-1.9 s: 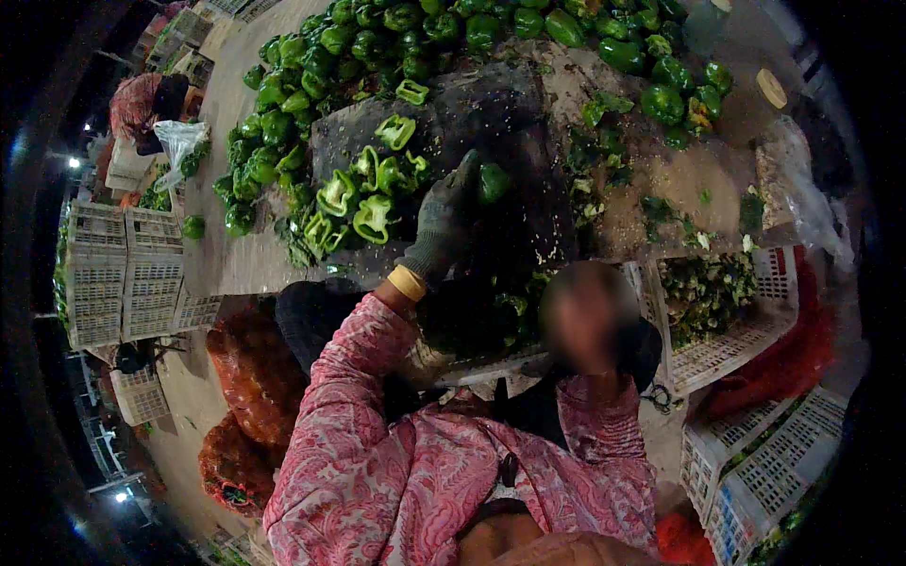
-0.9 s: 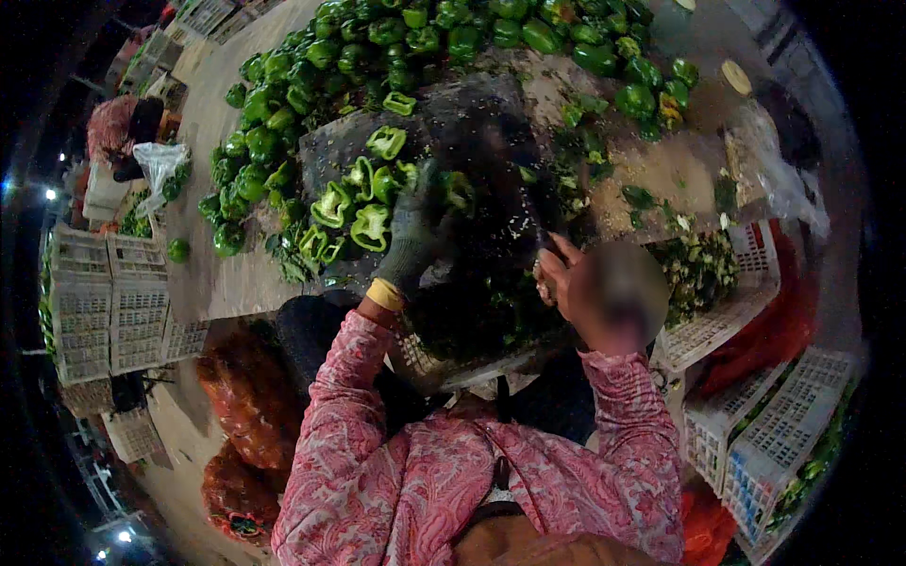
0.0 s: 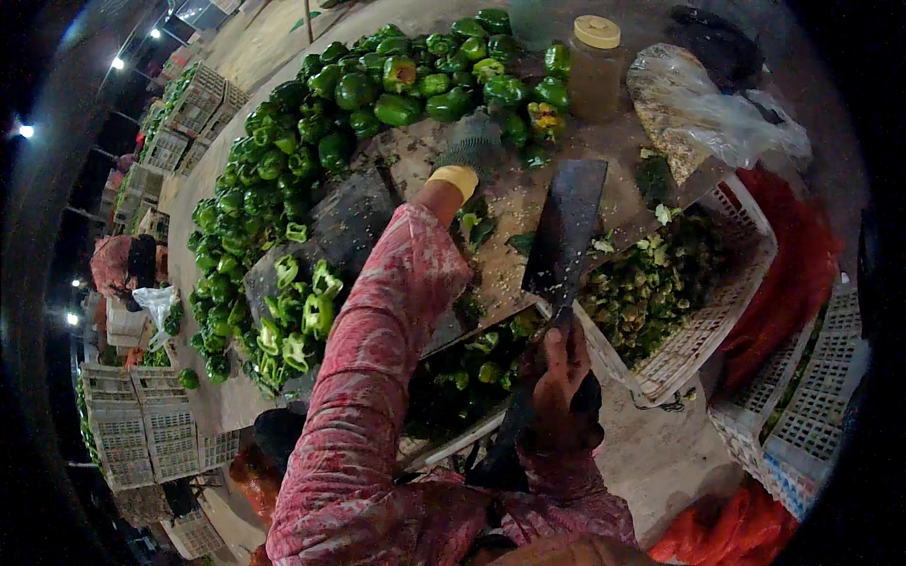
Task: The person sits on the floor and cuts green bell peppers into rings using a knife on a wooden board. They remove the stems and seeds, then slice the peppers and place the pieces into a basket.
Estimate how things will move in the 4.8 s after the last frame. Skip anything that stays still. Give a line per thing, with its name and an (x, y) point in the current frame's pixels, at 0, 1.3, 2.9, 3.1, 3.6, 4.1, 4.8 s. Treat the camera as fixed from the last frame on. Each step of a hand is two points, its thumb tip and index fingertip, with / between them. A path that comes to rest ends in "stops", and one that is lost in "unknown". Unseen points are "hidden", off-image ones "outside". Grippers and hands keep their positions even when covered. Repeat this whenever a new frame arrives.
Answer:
cleaver with dark blade: (566, 226) (393, 295) (532, 234) (517, 240) (477, 243) (474, 259) (458, 265)
green bell pepper: (510, 127) (392, 292) (371, 254) hidden hidden hidden hidden
left hand: (501, 161)/(491, 122) (396, 319)/(367, 281) (460, 246)/(462, 208) (398, 255)/(394, 227) (315, 265)/(295, 239) (305, 200)/(300, 199) (311, 207)/(295, 196)
right hand: (555, 331)/(564, 309) (422, 374)/(429, 342) (536, 313)/(541, 303) (524, 318)/(526, 311) (504, 326)/(505, 317) (498, 341)/(502, 329) (486, 352)/(501, 317)

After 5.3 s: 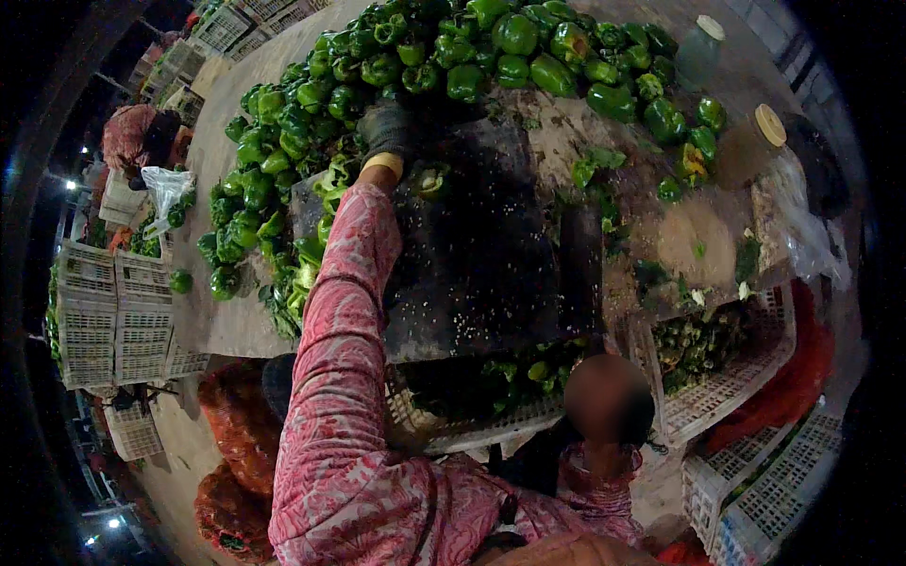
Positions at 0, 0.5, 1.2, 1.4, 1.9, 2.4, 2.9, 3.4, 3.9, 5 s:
cleaver with dark blade: (580, 269) hidden hidden hidden (458, 311) (491, 274) (497, 317) (486, 313) (443, 277) (567, 272)
green bell pepper: hidden (397, 236) (408, 340) (404, 334) (439, 310) (455, 292) (470, 300) (466, 302) (469, 309) hidden
left hand: (411, 110)/(398, 105) (378, 236)/(389, 206) (386, 326)/(403, 307) (389, 326)/(407, 305) (433, 288)/(429, 286) (442, 306)/(437, 280) (461, 319)/(455, 296) (471, 316)/(462, 290) (477, 323)/(467, 291) (468, 116)/(454, 84)
right hand: (585, 368)/(599, 340) (490, 395)/(486, 368) (420, 549)/(393, 535) (433, 535)/(410, 523) (481, 416)/(483, 402) (516, 342)/(521, 304) (523, 413)/(528, 379) (515, 416)/(527, 373) (492, 372)/(496, 340) (563, 372)/(576, 340)

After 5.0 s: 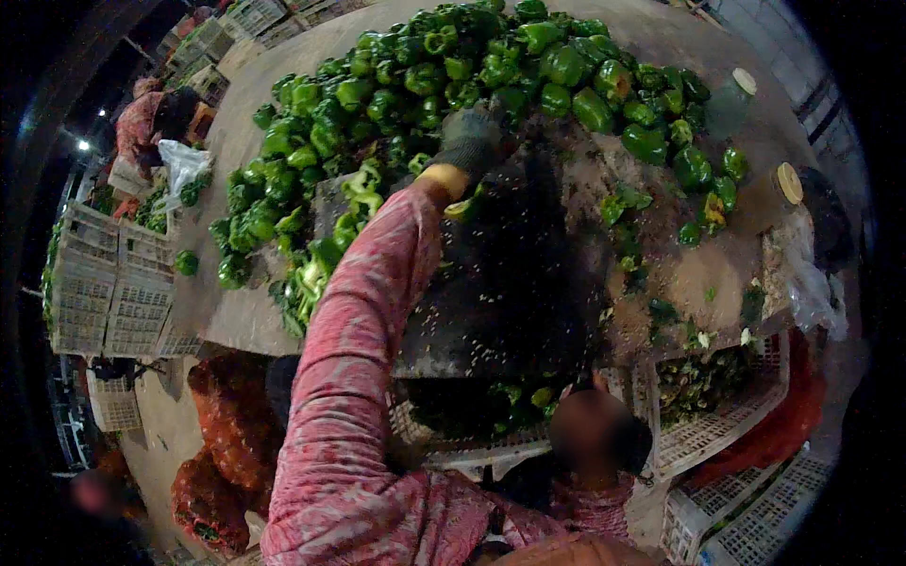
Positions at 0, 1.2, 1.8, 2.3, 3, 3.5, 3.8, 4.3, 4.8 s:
cleaver with dark blade: (583, 304) (578, 314) (581, 310) (585, 317) (563, 292) (576, 235) (581, 261) stops
green bell pepper: (510, 105) (519, 305) (526, 307) (526, 309) (534, 313) (541, 310) (512, 327) (496, 337) (490, 413)
left hand: (501, 139)/(491, 105) (528, 335)/(509, 292) (531, 329)/(518, 287) (521, 333)/(515, 288) (529, 332)/(519, 285) (514, 310)/(502, 268) (492, 331)/(488, 288) (416, 378)/(411, 324) (466, 430)/(469, 389)
right hand: (568, 398)/(584, 369) (565, 420)/(583, 389) (565, 428)/(573, 422) (581, 422)/(585, 408) (572, 376)/(571, 347) (574, 333)/(590, 301) (554, 332)/(562, 303) (498, 347)/(499, 320) (494, 425)/(507, 388)

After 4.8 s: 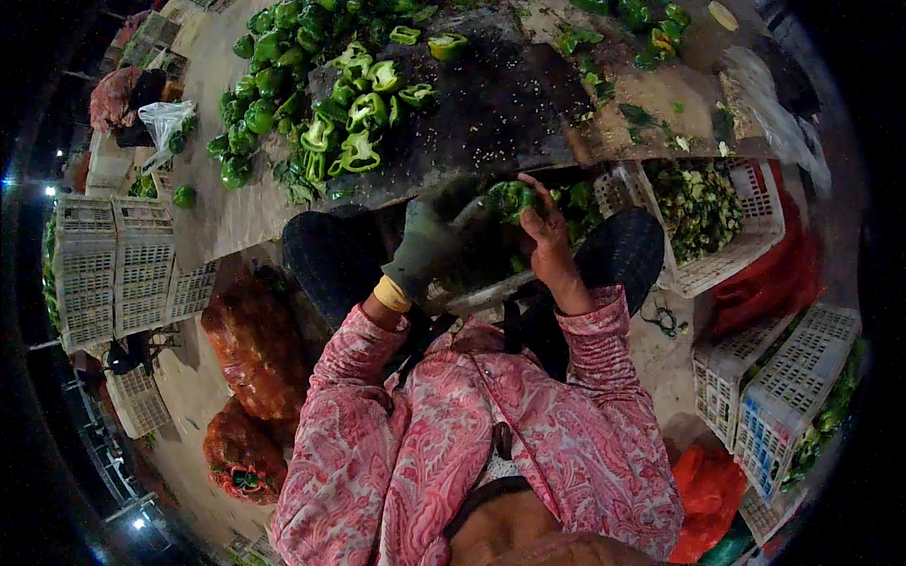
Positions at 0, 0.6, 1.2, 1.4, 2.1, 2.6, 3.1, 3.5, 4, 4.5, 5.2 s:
green bell pepper: (510, 201) (499, 239) (517, 241) (514, 239) (510, 235) (514, 244) (543, 241) (575, 241) (525, 250) (525, 250) hidden
left hand: (491, 214)/(485, 174) (500, 262)/(506, 232) (520, 272)/(529, 246) (513, 254)/(517, 233) (509, 245)/(508, 222) (504, 245)/(507, 237) (491, 246)/(494, 219) (451, 385)/(486, 365) (489, 395)/(516, 373) (468, 381)/(492, 360) (383, 162)/(359, 126)
right hand: (516, 220)/(519, 181) (497, 236)/(499, 209) (512, 229)/(503, 224) (520, 225)/(510, 222) (507, 246)/(508, 216) (501, 256)/(506, 229) (537, 224)/(551, 215) (597, 207)/(581, 203) (536, 204)/(547, 200) (567, 165)/(580, 161) (599, 201)/(602, 184)

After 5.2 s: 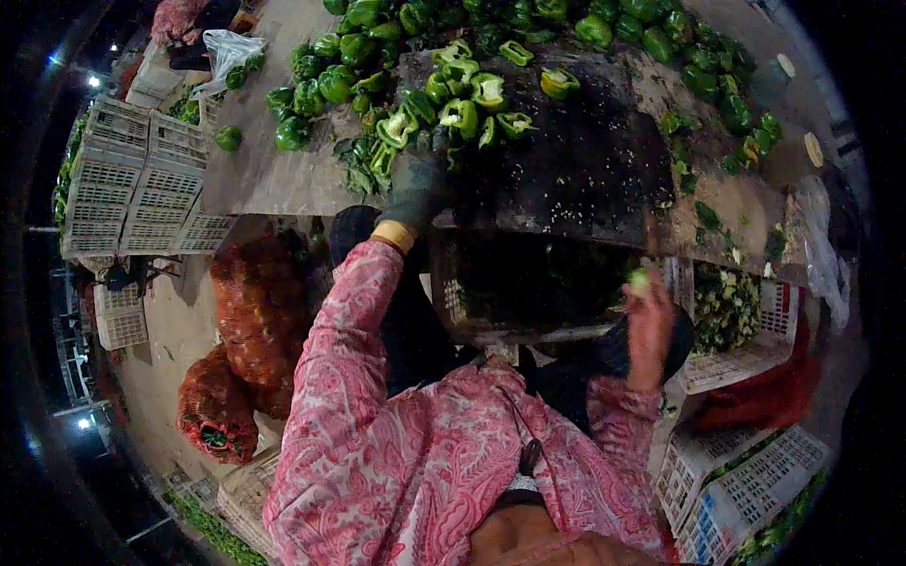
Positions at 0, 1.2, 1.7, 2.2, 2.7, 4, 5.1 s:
green bell pepper half: (429, 144) (588, 288) (579, 277) (581, 282) hidden hidden hidden
green bell pepper half: hidden (548, 142) (548, 142) (548, 142) (548, 142) (535, 123) (517, 190)
left hand: (455, 176)/(442, 131) (577, 312)/(587, 270) (576, 277)/(582, 265) (522, 225)/(542, 219) (682, 259)/(695, 240) (543, 143)/(536, 125) (569, 272)/(578, 260)
right hand: (647, 285)/(654, 269) (607, 280)/(594, 255) (596, 269)/(592, 257) (622, 272)/(594, 256) (570, 282)/(570, 268) (561, 288)/(558, 283) (586, 279)/(583, 258)

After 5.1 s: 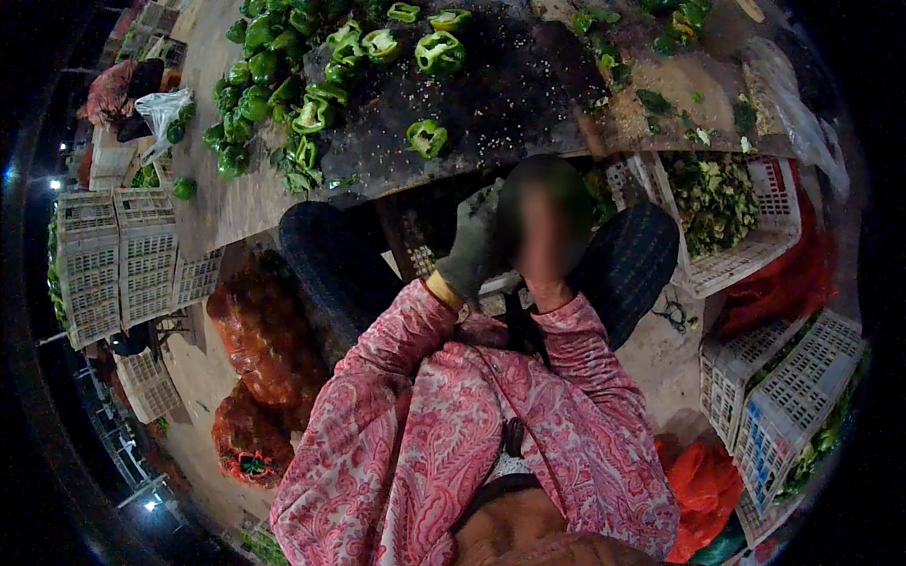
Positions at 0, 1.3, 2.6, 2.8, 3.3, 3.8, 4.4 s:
green bell pepper half: (426, 137) hidden (515, 238) (526, 220) (526, 231) hidden hidden
left hand: (507, 199)/(517, 185) (507, 240)/(509, 211) (512, 234)/(523, 225) (525, 245)/(531, 231) (521, 249)/(529, 238) (625, 188)/(646, 174) (443, 70)/(433, 33)
right hand: (530, 200)/(523, 182) (512, 208)/(507, 178) (525, 203)/(503, 193) (535, 197)/(516, 196) (529, 207)/(510, 209) (515, 205)/(506, 203) (513, 217)/(501, 220)

